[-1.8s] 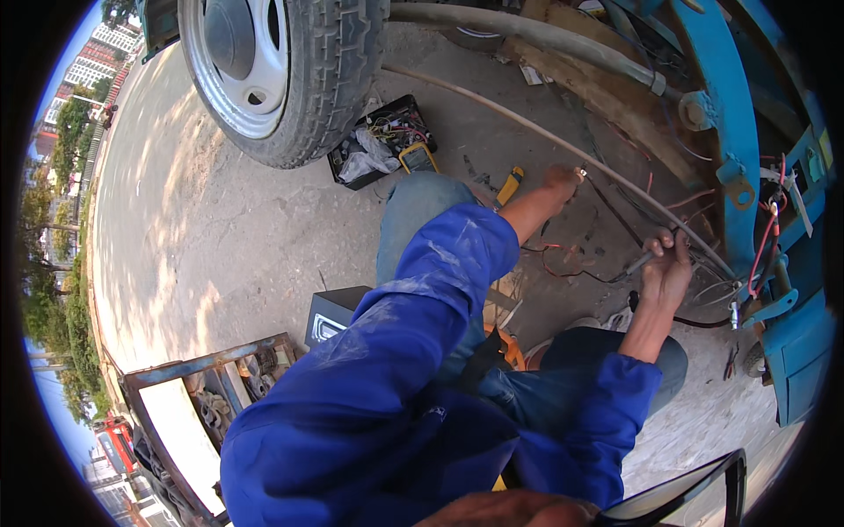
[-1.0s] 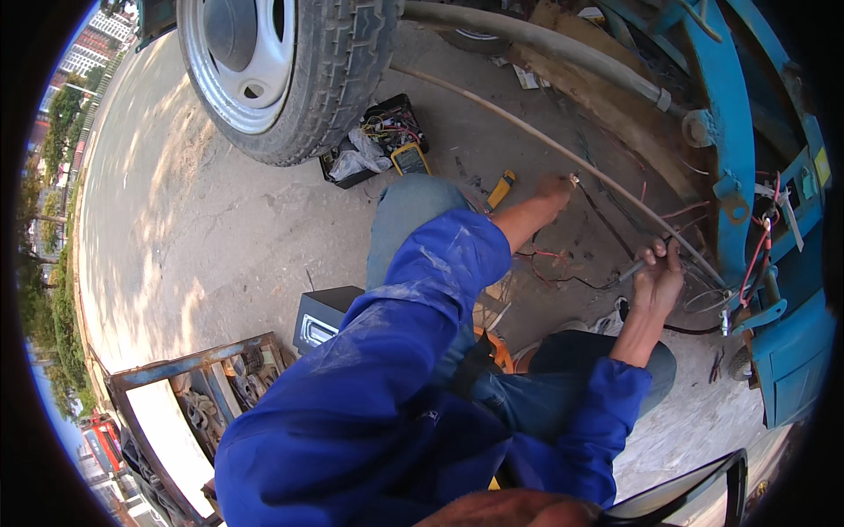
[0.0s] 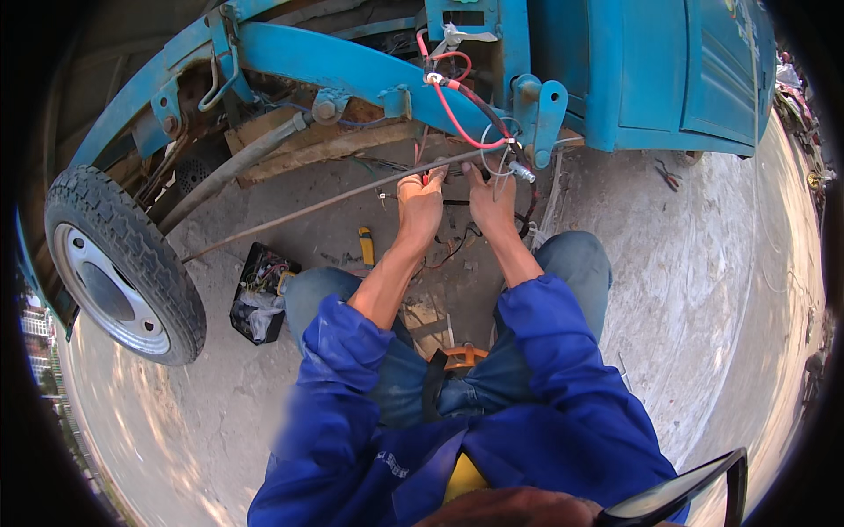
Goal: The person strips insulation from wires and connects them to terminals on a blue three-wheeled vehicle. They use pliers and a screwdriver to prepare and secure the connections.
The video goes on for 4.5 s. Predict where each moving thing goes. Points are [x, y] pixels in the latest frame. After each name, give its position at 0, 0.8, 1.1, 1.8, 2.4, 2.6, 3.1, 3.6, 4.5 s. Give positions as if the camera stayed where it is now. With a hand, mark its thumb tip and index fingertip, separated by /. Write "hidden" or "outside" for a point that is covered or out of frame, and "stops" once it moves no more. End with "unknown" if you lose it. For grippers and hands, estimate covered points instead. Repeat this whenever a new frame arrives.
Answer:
grey test probe with red lead: [425, 180] [425, 187] [433, 193] [430, 188] [432, 184] [453, 221] [456, 226] [429, 204] [457, 228]
left hand: [443, 164]/[444, 181] [445, 171]/[447, 170] [448, 173]/[444, 173] [455, 174]/[451, 180] [457, 169]/[457, 175] [455, 166]/[460, 173] [450, 162]/[458, 174] [459, 180]/[455, 188] [455, 168]/[460, 172]
right hand: [464, 164]/[469, 152] [462, 172]/[463, 158] [467, 175]/[465, 171] [467, 178]/[467, 177] [467, 179]/[468, 181] [469, 178]/[467, 184] [473, 181]/[469, 189] stops

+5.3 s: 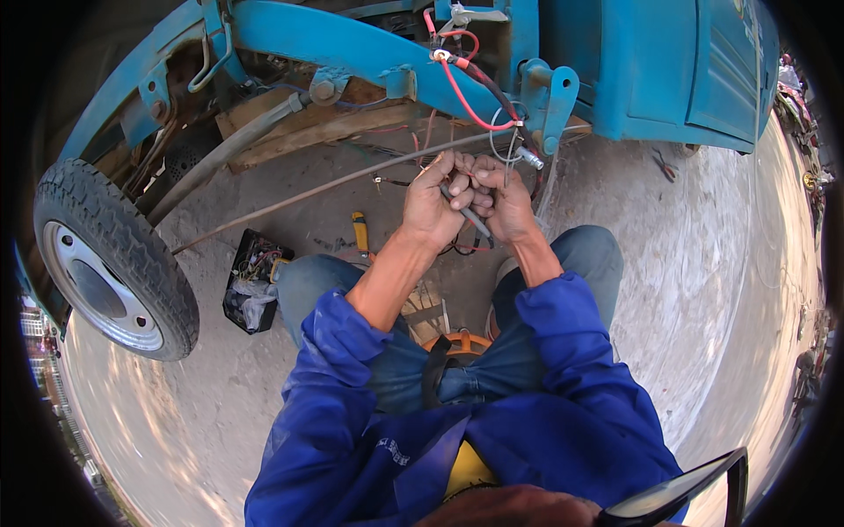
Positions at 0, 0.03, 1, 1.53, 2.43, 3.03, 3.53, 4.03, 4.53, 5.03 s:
grey test probe with red lead: [470, 215] [469, 215] [440, 220] [466, 220] [427, 227] [430, 228] [433, 229] [445, 228] [457, 227] [440, 225]
left hand: [444, 151]/[458, 163] [443, 151]/[458, 164] [451, 159]/[451, 166] [446, 158]/[455, 162] [449, 165]/[450, 177] [454, 178]/[453, 171] [455, 167]/[453, 175] [458, 168]/[452, 158] [450, 159]/[459, 166] [439, 159]/[444, 164]
right hand: [480, 173]/[479, 177] [480, 172]/[478, 176] [464, 168]/[468, 186] [478, 164]/[485, 185] [462, 176]/[463, 175] [469, 172]/[461, 178] [463, 175]/[462, 175] [469, 173]/[470, 182] [474, 173]/[479, 189] [474, 175]/[484, 162]

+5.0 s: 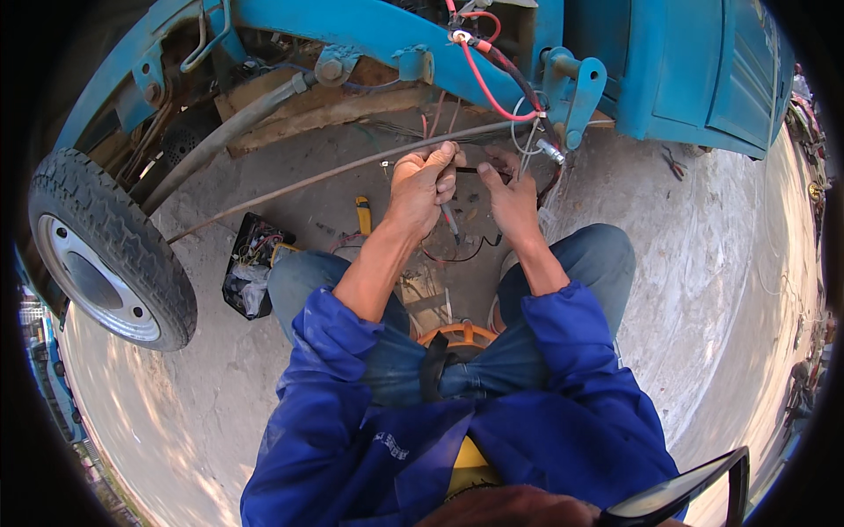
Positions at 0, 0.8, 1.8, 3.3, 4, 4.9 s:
grey test probe with black lead: hidden [478, 200] [469, 177] [469, 173] [477, 175] [488, 170]
grey test probe with red lead: [448, 215] [424, 158] [421, 203] [381, 207] [391, 209] [411, 185]
left hand: [451, 146]/[455, 152] [446, 151]/[449, 146] [438, 145]/[441, 140] [377, 174]/[376, 169] [394, 168]/[393, 167] [405, 157]/[411, 162]
right hand: [485, 163]/[495, 151] [474, 157]/[461, 144] [448, 146]/[444, 135] [453, 144]/[451, 142] [460, 145]/[459, 139] [471, 137]/[469, 132]

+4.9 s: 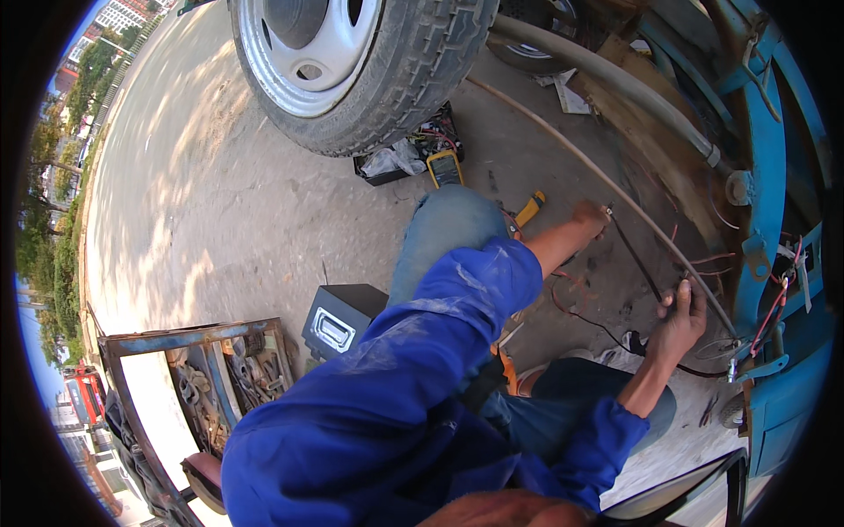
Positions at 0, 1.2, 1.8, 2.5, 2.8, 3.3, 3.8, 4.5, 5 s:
grey test probe with black lead: [670, 311] [607, 353] [592, 320] [598, 325] stops
left hand: [607, 213]/[608, 221] [630, 315]/[627, 307] [598, 295]/[597, 286] [610, 296]/[605, 289] [607, 291]/[607, 283] [614, 295]/[612, 285] [610, 293]/[607, 286] [613, 293]/[608, 288] [618, 293]/[611, 286]
right hand: [687, 281]/[687, 275] [639, 316]/[636, 309] [606, 296]/[605, 290] [614, 294]/[611, 290] [616, 291]/[613, 287] stops

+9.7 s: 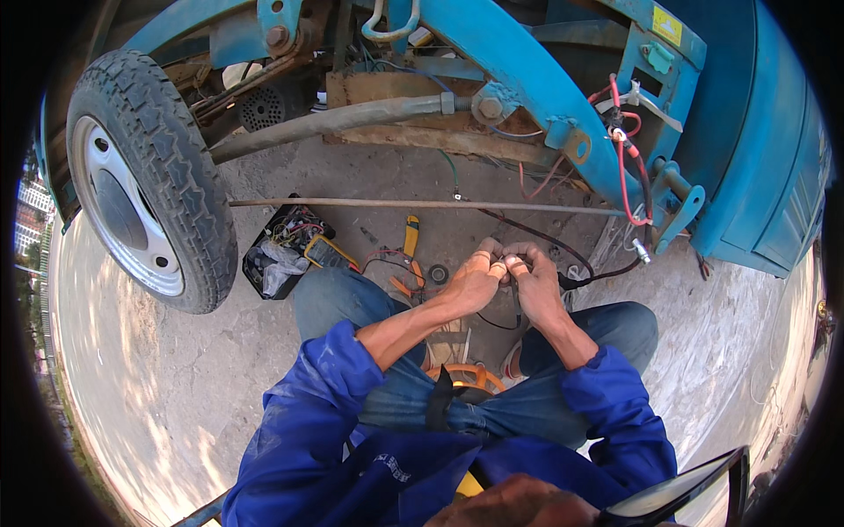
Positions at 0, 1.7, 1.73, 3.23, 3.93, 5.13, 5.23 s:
grey test probe with black lead: [514, 290] [525, 252] [524, 250] [536, 252] [535, 254] [551, 251] [552, 251]
grey test probe with red lead: hidden [471, 290] [471, 290] [436, 233] [441, 226] hidden hidden
left hand: [505, 262]/[500, 260] [499, 249]/[502, 245] [497, 248]/[501, 244] [449, 201]/[449, 198] [448, 202]/[448, 199] [471, 191]/[475, 193] [474, 191]/[478, 192]
right hand: [510, 257]/[504, 254] [541, 212]/[539, 202] [541, 210]/[539, 200] [551, 208]/[547, 208] [554, 210]/[551, 209] [570, 206]/[566, 196] [571, 206]/[567, 196]

